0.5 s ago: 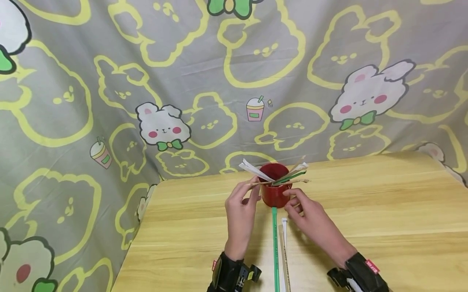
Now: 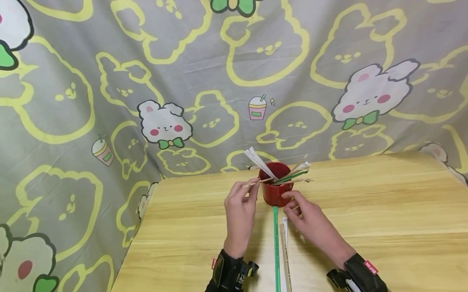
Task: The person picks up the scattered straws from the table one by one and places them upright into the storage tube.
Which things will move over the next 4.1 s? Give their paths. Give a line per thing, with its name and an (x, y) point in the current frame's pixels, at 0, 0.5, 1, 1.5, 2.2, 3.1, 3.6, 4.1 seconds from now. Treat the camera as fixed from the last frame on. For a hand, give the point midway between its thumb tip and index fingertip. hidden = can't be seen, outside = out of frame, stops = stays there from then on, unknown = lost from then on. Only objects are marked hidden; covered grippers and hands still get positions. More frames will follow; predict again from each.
brown paper-wrapped straw: (285, 258) (285, 258) (290, 256) (290, 255) (303, 199) (295, 181) (282, 182) (285, 176)
green wrapped straw: (277, 251) (277, 251) (277, 251) (277, 251) (268, 249) stops
left hand: (265, 183) (263, 183) (264, 213) (275, 225) (279, 228) (273, 231) (273, 231) (273, 227)
right hand: (289, 203) (287, 223) (285, 230) (287, 217) (326, 178) (326, 180) (307, 188) (307, 181)

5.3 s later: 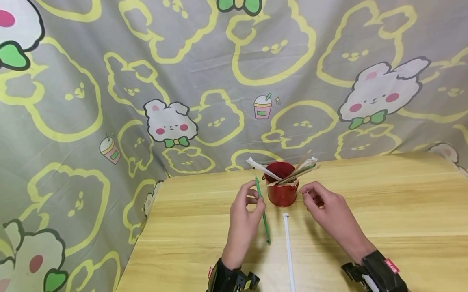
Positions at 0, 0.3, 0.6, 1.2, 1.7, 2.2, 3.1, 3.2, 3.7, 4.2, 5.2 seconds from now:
green wrapped straw: (263, 210) (243, 187) (238, 181) (246, 170) (258, 169) (266, 172) (272, 174) stops
white paper-wrapped straw: (290, 254) (290, 254) (290, 254) (290, 254) (290, 254) (290, 254) (311, 258) (312, 258) (296, 219) (306, 202) (299, 177)
left hand: (266, 191) (246, 184) (240, 182) (246, 171) (263, 169) (273, 180) (274, 209) (275, 210) (273, 209) (274, 212) (275, 215)
right hand: (308, 195) (308, 195) (306, 197) (306, 198) (305, 198) (301, 202) (296, 229) (297, 228) (297, 220) (304, 190) (312, 177)

